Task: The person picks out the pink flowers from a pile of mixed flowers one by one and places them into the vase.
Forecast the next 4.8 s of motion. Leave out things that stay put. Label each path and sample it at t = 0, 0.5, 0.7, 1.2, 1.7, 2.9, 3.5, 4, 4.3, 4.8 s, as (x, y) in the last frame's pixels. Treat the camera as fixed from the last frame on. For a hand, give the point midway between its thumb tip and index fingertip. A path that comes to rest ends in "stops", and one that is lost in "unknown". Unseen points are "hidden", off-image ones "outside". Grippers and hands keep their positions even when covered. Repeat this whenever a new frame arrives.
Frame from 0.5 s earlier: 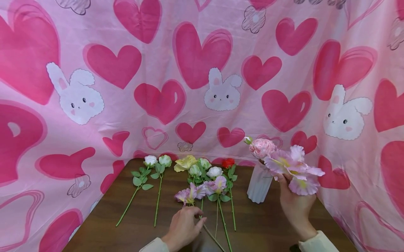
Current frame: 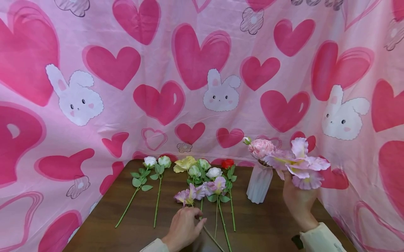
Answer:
pink iris flower with yellow center: (299, 165) (281, 161) (276, 160) (277, 162) (276, 164) stops
left hand: (204, 221) (204, 222) (205, 222) (205, 223) (205, 223) (201, 226) (200, 228) (201, 229) (204, 229) (208, 231)

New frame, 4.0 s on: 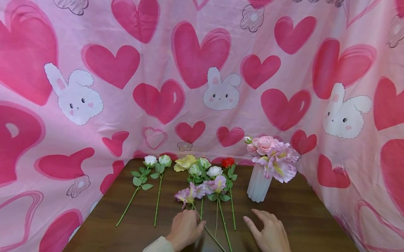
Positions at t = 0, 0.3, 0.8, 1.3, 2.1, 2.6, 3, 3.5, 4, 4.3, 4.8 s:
pink iris flower with yellow center: (189, 193) (189, 193) (190, 194) (187, 194) (196, 187) (197, 176) (198, 170) (200, 168) (204, 169) (208, 172) (215, 176)
left hand: (201, 228) (204, 227) (208, 230) (206, 233) (195, 229) (192, 221) (193, 215) (194, 216) (197, 219) (199, 222) (204, 223)

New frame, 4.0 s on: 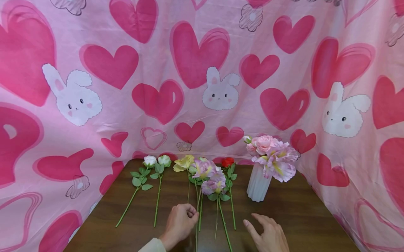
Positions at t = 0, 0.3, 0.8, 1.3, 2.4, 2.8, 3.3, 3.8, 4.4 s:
pink iris flower with yellow center: (204, 169) (208, 172) (215, 176) (223, 178) (239, 183) (245, 186) (249, 189) (253, 191) (257, 194)
left hand: (197, 219) (199, 222) (204, 223) (208, 225) (218, 230) (221, 232) (222, 234) (225, 233) (226, 233)
right hand: (248, 220) (249, 221) (249, 222) (248, 222) (242, 219) (238, 216) (236, 213) (237, 210) (239, 210)

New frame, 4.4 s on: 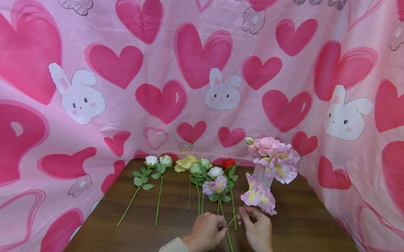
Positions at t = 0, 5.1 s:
left hand: (227, 234) (213, 231)

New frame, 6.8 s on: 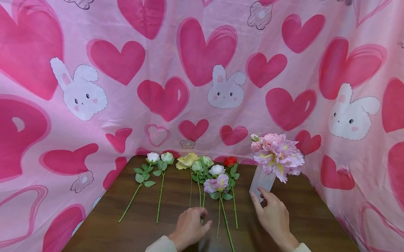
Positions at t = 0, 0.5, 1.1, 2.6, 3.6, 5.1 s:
pink iris flower with yellow center: (217, 184) (217, 184) (217, 184) (217, 184) (216, 184) (224, 173)
left hand: (210, 224) (208, 222) (210, 221) (219, 222) (216, 225) (217, 224)
right hand: (256, 194) (251, 206) (248, 216) (251, 221) stops

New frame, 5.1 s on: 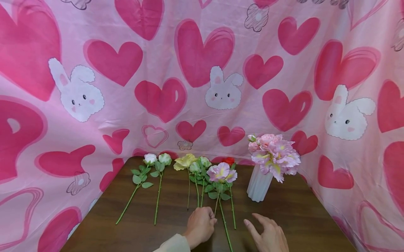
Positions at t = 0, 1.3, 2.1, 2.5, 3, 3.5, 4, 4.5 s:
pink iris flower with yellow center: (222, 173) (225, 181) (236, 184) (240, 184) (244, 185) (249, 189) (252, 193) (254, 192)
left hand: (215, 225) (215, 237) (224, 242) (228, 242) (231, 243) stops
right hand: (249, 220) (248, 220) (247, 220) (245, 217) (243, 216) (242, 212) stops

